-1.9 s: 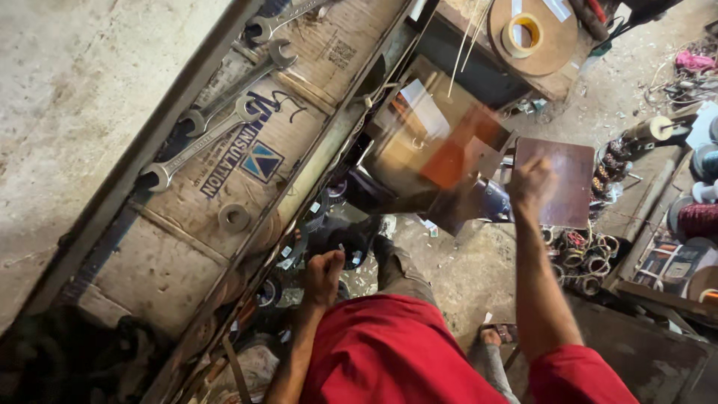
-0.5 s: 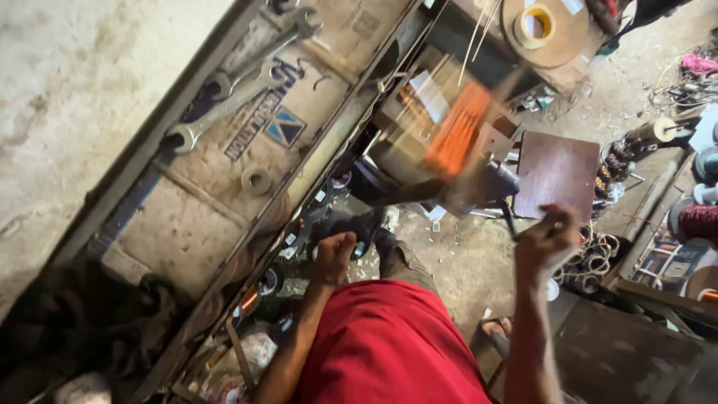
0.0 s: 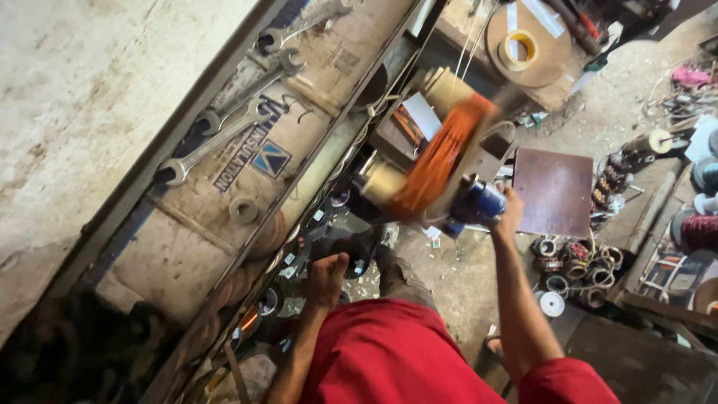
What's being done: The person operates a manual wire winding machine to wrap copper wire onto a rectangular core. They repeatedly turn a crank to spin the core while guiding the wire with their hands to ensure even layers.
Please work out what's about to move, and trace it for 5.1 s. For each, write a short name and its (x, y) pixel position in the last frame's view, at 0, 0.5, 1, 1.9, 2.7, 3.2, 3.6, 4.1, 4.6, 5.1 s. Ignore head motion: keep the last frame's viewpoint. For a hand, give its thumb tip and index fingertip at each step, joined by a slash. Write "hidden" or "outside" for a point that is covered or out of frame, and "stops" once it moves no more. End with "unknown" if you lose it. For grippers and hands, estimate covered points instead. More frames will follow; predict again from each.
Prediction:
wooden winding former with copper coil: (444, 157) (457, 146) (445, 148) (454, 142) (449, 155) (460, 153) (446, 144) (450, 155) stops
dark metal crank handle: (501, 193) (523, 211) (478, 229) (479, 236) (479, 236) (521, 199) (482, 240) (517, 194) (504, 233) (504, 199)
right hand: (493, 184)/(493, 194) (595, 186)/(577, 189) (488, 220)/(481, 222) (487, 226)/(478, 235) (486, 225)/(481, 228) (567, 161)/(556, 168) (498, 237)/(491, 234) (537, 165)/(531, 170) (549, 213)/(536, 211) (499, 193)/(500, 199)

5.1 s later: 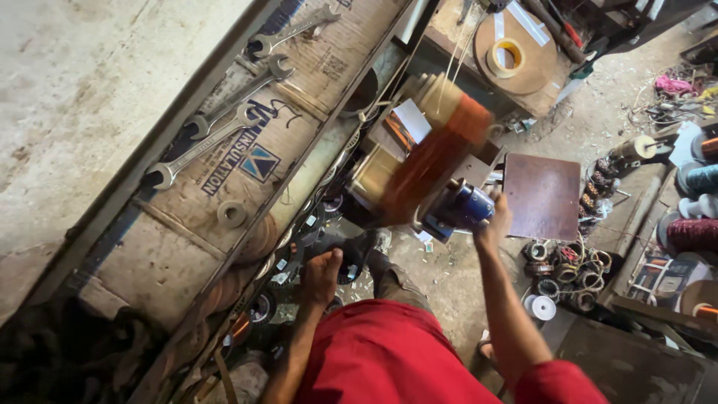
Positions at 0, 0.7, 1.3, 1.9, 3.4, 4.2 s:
wooden winding former with copper coil: (440, 160) (438, 161) (432, 169) (434, 162) (428, 180) (418, 181)
dark metal crank handle: (494, 202) (512, 196) (472, 245) (514, 206) (483, 220) (486, 228)
left hand: (338, 251)/(332, 273) (345, 252)/(339, 272) (345, 248)/(337, 271) (344, 249)/(338, 272) (361, 223)/(353, 244) (380, 215)/(364, 223)
right hand: (488, 197)/(490, 202) (536, 178)/(533, 176) (485, 237)/(477, 237) (559, 172)/(559, 176) (478, 224)/(483, 208) (476, 227)/(478, 217)

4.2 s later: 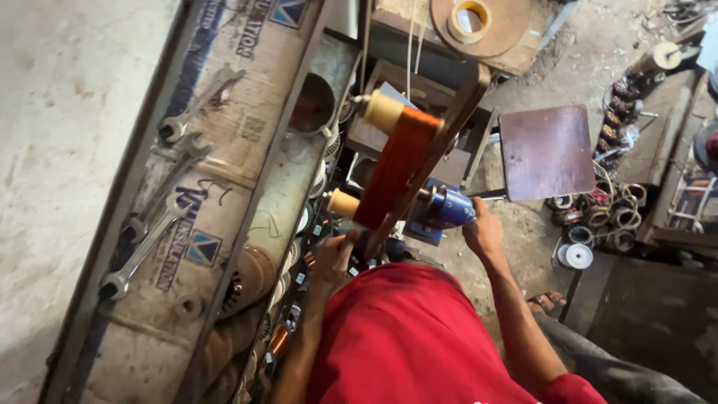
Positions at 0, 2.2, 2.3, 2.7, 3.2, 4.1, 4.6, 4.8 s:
wooden winding former with copper coil: (401, 168) (399, 156) (398, 157) (412, 148) stops
dark metal crank handle: (475, 213) (488, 228) stops
left hand: (354, 238)/(343, 245) (312, 199)/(317, 186) (311, 190)/(315, 180) (312, 118)/(313, 114) (331, 75)/(311, 58) (325, 83)/(302, 68) (329, 82)/(305, 65) (328, 90)/(306, 84)

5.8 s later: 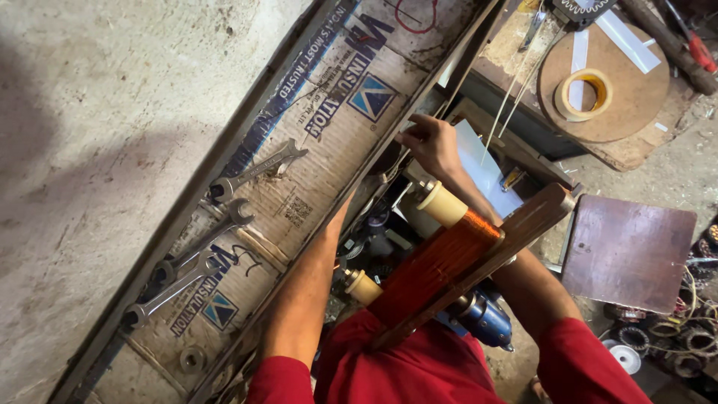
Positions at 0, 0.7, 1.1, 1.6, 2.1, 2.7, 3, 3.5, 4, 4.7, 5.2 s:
short piece of copper wire: hidden hidden hidden (452, 375) (431, 360) (430, 346) (425, 339) (422, 337) (411, 335) (476, 295) (433, 275)
left hand: (347, 151)/(336, 136) (359, 154)/(349, 141) (403, 270)/(398, 258) outside/(448, 374) (418, 374)/(420, 362) (424, 374)/(427, 354) (422, 368)/(423, 348) (418, 357)/(417, 336) (405, 348)/(405, 334) (409, 279)/(413, 253) (415, 268)/(424, 244)
right hand: (401, 136)/(406, 120) (446, 137)/(446, 131) (612, 270)/(619, 261) (473, 380)/(467, 374) (453, 370)/(450, 359) (444, 354)/(446, 342) (441, 349)/(434, 339) (445, 345)/(427, 330) (426, 345)/(416, 337) (498, 330)/(502, 328) (444, 316)/(447, 318)

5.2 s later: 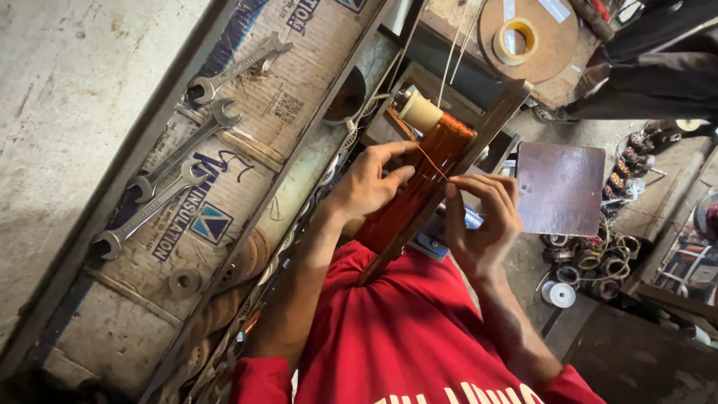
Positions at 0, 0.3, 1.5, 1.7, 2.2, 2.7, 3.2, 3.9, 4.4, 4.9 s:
wooden winding former with copper coil: (420, 189) (420, 189) (420, 189) (420, 189) (420, 189) (420, 189) (420, 189) (420, 189) (406, 201) (397, 204)
short piece of copper wire: (432, 162) (412, 161) (416, 164) (415, 161) (409, 159) (408, 156) (417, 169) (430, 176) hidden hidden
left hand: (410, 168)/(416, 146) (404, 172)/(415, 162) (415, 174)/(411, 156) (411, 169)/(412, 159) (400, 163)/(404, 159) (398, 159)/(404, 151) (407, 181)/(413, 170) (416, 191)/(416, 174) (353, 224)/(361, 207) (351, 238)/(371, 232)
right hand: (451, 186)/(456, 182) (427, 181)/(431, 177) (424, 169)/(425, 160) (411, 173)/(420, 160) (417, 171)/(419, 162) (415, 174)/(427, 152) (421, 164)/(417, 150) (446, 164)/(452, 155) (428, 119)/(423, 101) (429, 119)/(430, 112)

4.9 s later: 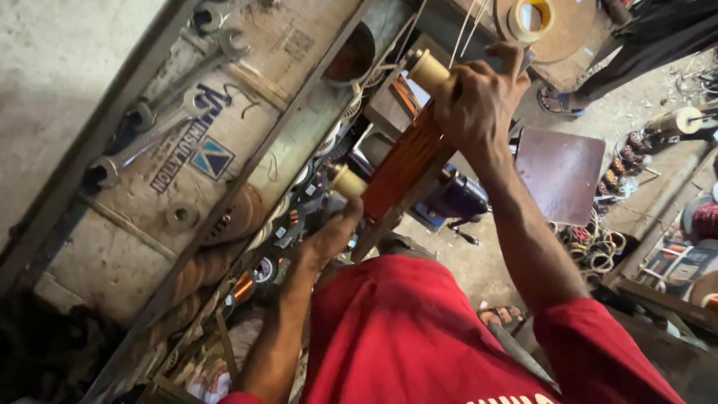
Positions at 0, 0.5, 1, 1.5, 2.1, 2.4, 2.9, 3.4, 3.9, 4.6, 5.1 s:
wooden winding former with copper coil: (413, 159) (379, 198) (426, 164) (405, 174) (405, 171) (439, 150) (423, 153) (428, 156) (421, 155) (429, 152) (419, 168)
dark metal crank handle: (464, 235) (464, 235) (453, 236) (471, 232) (501, 217) (502, 182) (466, 244) (512, 197) (463, 240) (495, 207) (506, 233)
left hand: (354, 205)/(373, 204) (361, 231)/(361, 222) (311, 269)/(309, 280) (310, 262)/(308, 280) (313, 258)/(309, 276) (311, 260)/(308, 279) (313, 258)/(312, 274) (315, 253)/(314, 271) (313, 251)/(310, 271) (315, 250)/(312, 268) (317, 243)/(316, 260)
right hand: (451, 83)/(452, 77) (500, 211)/(515, 186) (442, 244)/(483, 230) (469, 238)/(474, 252) (553, 161)/(527, 188) (512, 154)/(502, 182) (476, 241)/(486, 239) (556, 156)/(552, 166) (477, 236)/(477, 236) (489, 190)/(489, 191) (563, 224)/(550, 220)

